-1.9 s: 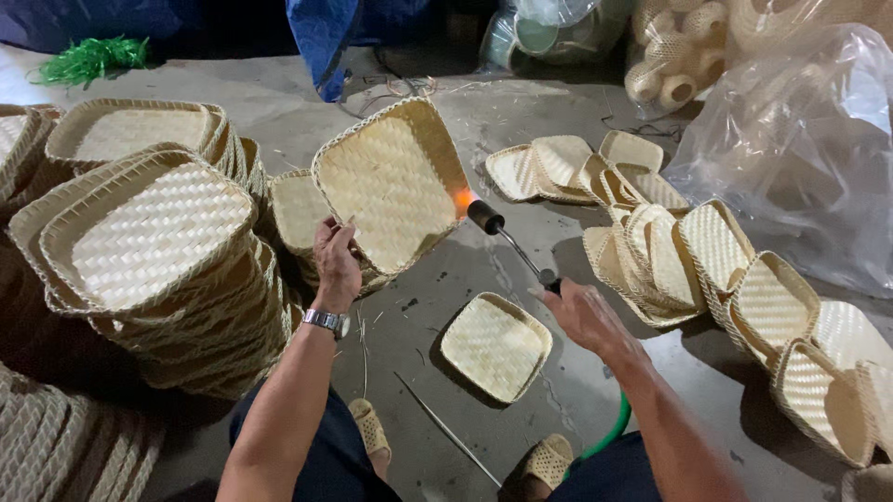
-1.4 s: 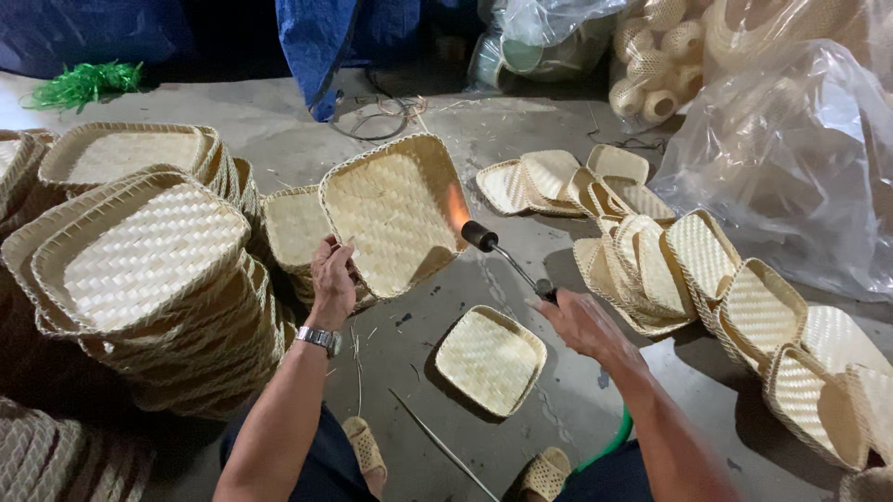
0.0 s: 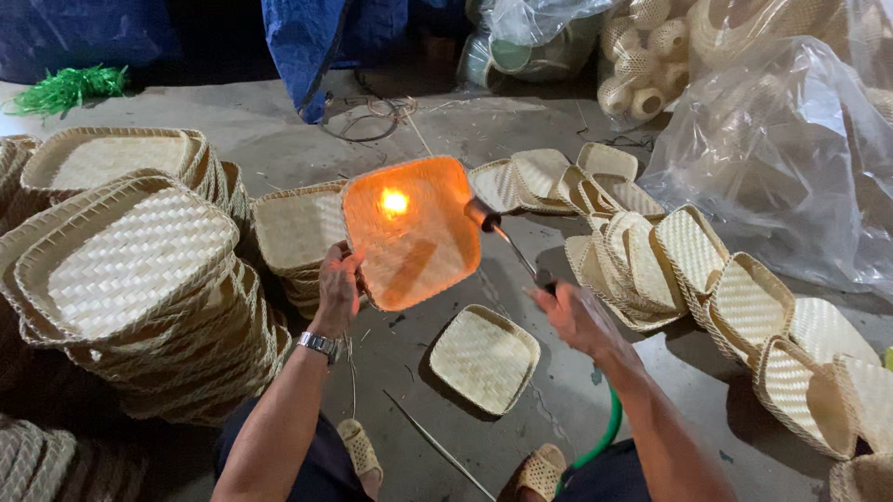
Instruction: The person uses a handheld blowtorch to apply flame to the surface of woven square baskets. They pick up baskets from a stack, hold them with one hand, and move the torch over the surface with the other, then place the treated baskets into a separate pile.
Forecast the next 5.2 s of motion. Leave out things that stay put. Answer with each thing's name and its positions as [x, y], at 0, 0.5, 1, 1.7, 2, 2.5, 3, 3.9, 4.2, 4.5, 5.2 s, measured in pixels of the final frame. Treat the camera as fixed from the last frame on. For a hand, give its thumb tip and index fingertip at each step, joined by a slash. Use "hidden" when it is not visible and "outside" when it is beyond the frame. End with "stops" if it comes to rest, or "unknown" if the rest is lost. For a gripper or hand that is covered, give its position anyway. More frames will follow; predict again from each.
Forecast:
blowtorch with green hose: [522, 257] [521, 269] [558, 194] [568, 231] [533, 257] [507, 278] [496, 277] [502, 295] [513, 288] [514, 251] [543, 248]
square woven basket: [412, 233] [441, 255] [409, 301] [410, 289] [405, 254] [417, 263] [427, 251] [402, 222] [408, 219] [413, 238] [404, 224]
left hand: [360, 250]/[358, 242] [367, 241]/[383, 252] [400, 280]/[406, 267] [406, 278]/[404, 274] [384, 248]/[385, 252] [380, 255]/[384, 257] [374, 250]/[381, 252] [345, 242]/[346, 235] [345, 239]/[345, 234] [354, 244]/[362, 240] [333, 244]/[334, 238]
right hand: [531, 291]/[549, 306] [547, 297]/[539, 290] [510, 262]/[514, 266] [510, 269]/[522, 285] [518, 288]/[535, 307] [534, 311]/[557, 336] [524, 311]/[536, 326] [523, 327]/[541, 341] [533, 319]/[546, 330] [542, 289]/[547, 296] [571, 281]/[584, 299]

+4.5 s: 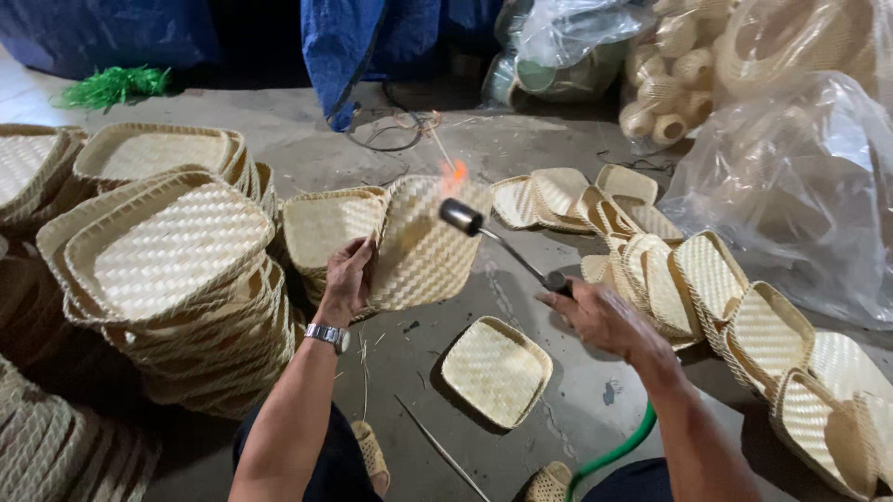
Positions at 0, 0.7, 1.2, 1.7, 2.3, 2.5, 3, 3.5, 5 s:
blowtorch with green hose: [523, 259] [552, 258] [553, 274] [501, 299] [507, 302] [535, 271] [575, 273] [582, 270] [611, 292]
square woven basket: [426, 243] [417, 228] [402, 218] [399, 206] [414, 225] [404, 222] [362, 197] [314, 230] [314, 230]
square woven basket: [497, 371] [497, 371] [497, 371] [497, 371] [497, 371] [497, 371] [497, 371] [497, 371] [508, 325]
left hand: [369, 243]/[376, 240] [349, 241]/[350, 236] [337, 237]/[342, 227] [339, 236]/[341, 231] [357, 236]/[359, 235] [364, 234]/[366, 235] [381, 242]/[374, 222] [428, 346]/[415, 329] [457, 359]/[442, 354]
right hand: [548, 297]/[553, 306] [577, 292]/[590, 311] [579, 306]/[600, 331] [535, 334]/[547, 344] [538, 327]/[546, 332] [558, 313]/[561, 317] [592, 318]/[613, 349] [596, 319]/[614, 344] [615, 344]/[641, 352]

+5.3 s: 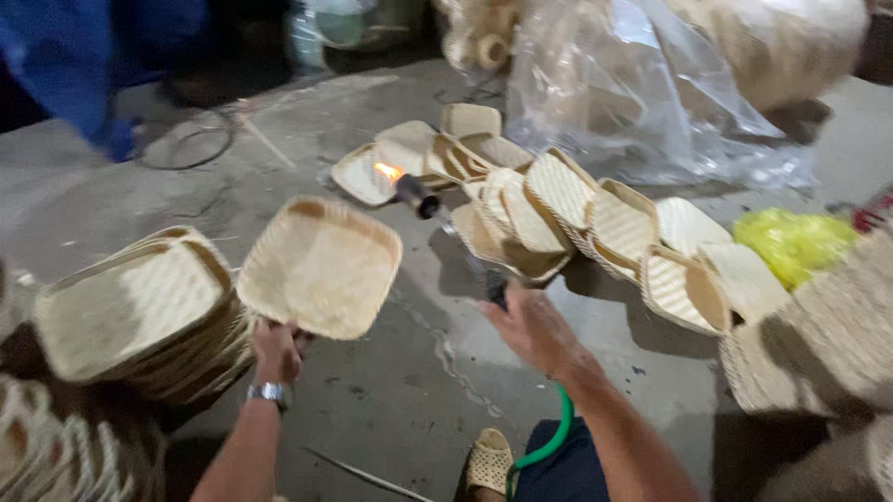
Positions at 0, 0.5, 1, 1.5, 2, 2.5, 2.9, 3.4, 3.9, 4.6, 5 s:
blowtorch with green hose: [467, 254] [475, 230] [483, 221] [503, 226] [508, 233] [508, 235] [499, 244] [394, 306] [414, 280] [421, 277] [426, 278]
square woven basket: [321, 268] [55, 247] outside outside [26, 262] [44, 259] [49, 248] [48, 235] [115, 226] [174, 242] [193, 246]
left hand: [290, 319]/[279, 307] [123, 281]/[119, 277] [106, 296]/[124, 281] [140, 283]/[143, 284] [161, 279]/[167, 283] [167, 283]/[175, 282] [172, 285]/[168, 282] [170, 278]/[150, 275] [189, 283]/[175, 282] [206, 286]/[192, 278] [208, 287]/[195, 280]
right hand: [483, 305]/[504, 306] [482, 283]/[501, 297] [485, 275]/[506, 284] [515, 282]/[526, 293] [518, 289]/[531, 301] [519, 292]/[535, 302] [510, 299]/[526, 317] [427, 355]/[444, 337] [439, 330]/[460, 332] [444, 319]/[471, 333] [445, 323]/[470, 338]

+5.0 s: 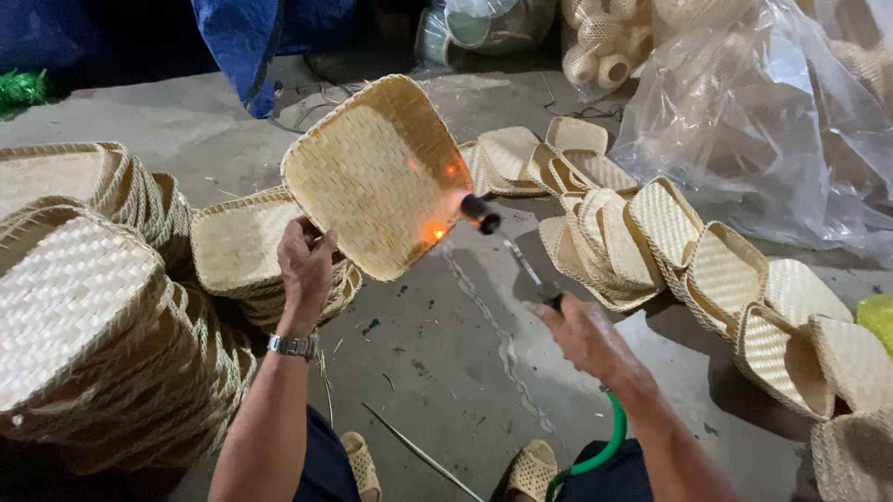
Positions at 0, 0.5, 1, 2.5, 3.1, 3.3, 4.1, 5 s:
blowtorch with green hose: [525, 265] [527, 268] [524, 263] [504, 254] [564, 221] [590, 210] [581, 214] [469, 281]
square woven basket: [378, 177] [372, 198] [385, 224] [411, 252] [420, 212] [449, 206] [483, 302] [386, 187]
left hand: [332, 231]/[322, 223] [317, 233]/[309, 223] [326, 242]/[318, 233] [355, 253]/[345, 257] [360, 245]/[355, 244] [385, 255]/[386, 253] [402, 263]/[410, 268] [333, 233]/[326, 224]
right hand: [535, 311]/[555, 332] [546, 307]/[566, 335] [541, 299]/[562, 327] [518, 295]/[525, 312] [547, 272]/[566, 295] [559, 255]/[570, 270] [565, 268]/[577, 275] [491, 326]/[515, 332]

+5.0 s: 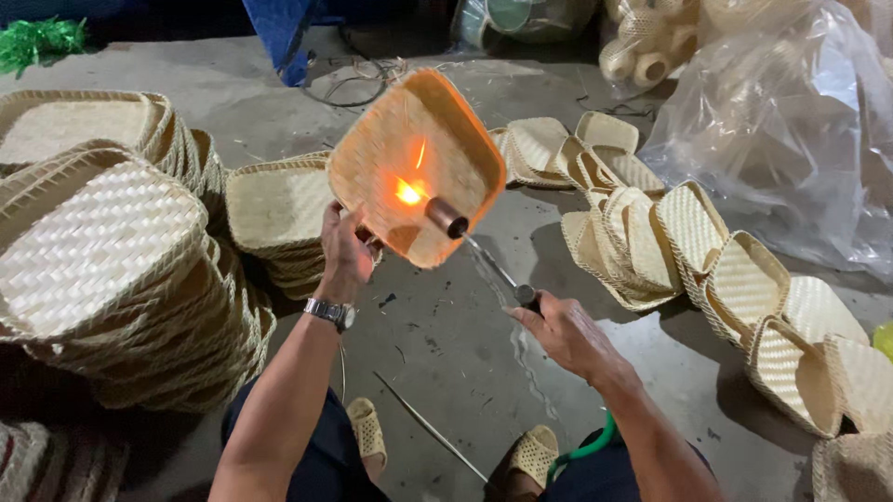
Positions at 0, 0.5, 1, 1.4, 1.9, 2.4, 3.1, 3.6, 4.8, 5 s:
blowtorch with green hose: [494, 268] [492, 288] [517, 260] [494, 267] [487, 243] [498, 281] [535, 244] [537, 244] [565, 216] [572, 207]
square woven basket: [417, 167] [379, 143] [393, 152] [401, 159] [415, 173] [382, 146] [388, 171] [405, 202] [417, 298] [426, 329]
left hand: [362, 208]/[354, 199] [331, 205]/[319, 189] [340, 210]/[331, 194] [345, 211]/[338, 195] [355, 214]/[351, 203] [327, 201]/[318, 182] [329, 207]/[327, 190] [342, 215]/[343, 199] [407, 295]/[409, 274] [417, 331]/[410, 322]
right hand: [513, 314]/[535, 322] [517, 324]/[541, 331] [531, 300]/[545, 310] [523, 303]/[535, 311] [500, 292]/[514, 298] [524, 316]/[536, 327] [545, 290]/[562, 310] [546, 288]/[562, 311] [583, 276]/[584, 294] [579, 258]/[577, 264]

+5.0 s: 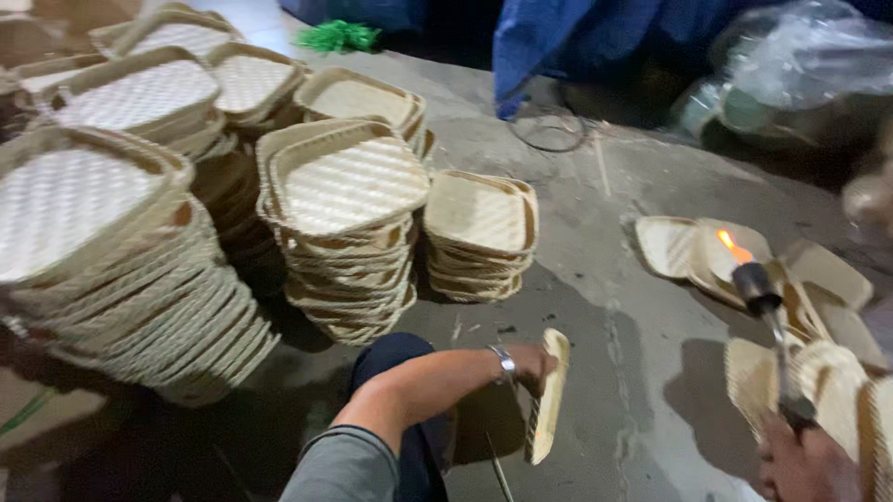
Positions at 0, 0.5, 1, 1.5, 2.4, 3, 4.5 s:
blowtorch with green hose: [781, 356] [810, 389] [730, 372] [689, 369] [691, 365] [660, 383] [765, 380]
square woven basket: [548, 396] [554, 405] [593, 327] [615, 307] [621, 287] [596, 229] [603, 230]
left hand: [539, 393]/[536, 381] [544, 390]/[539, 387] [566, 306]/[566, 305] [546, 287]/[555, 292] [552, 285]/[557, 288] [529, 255]/[540, 250] [521, 246]/[533, 238]
right hand: [768, 415]/[760, 421] [794, 392]/[780, 401] [734, 417]/[721, 437] [710, 426]/[713, 461] [693, 421]/[699, 450] [676, 439]/[684, 461] [791, 427]/[828, 478]

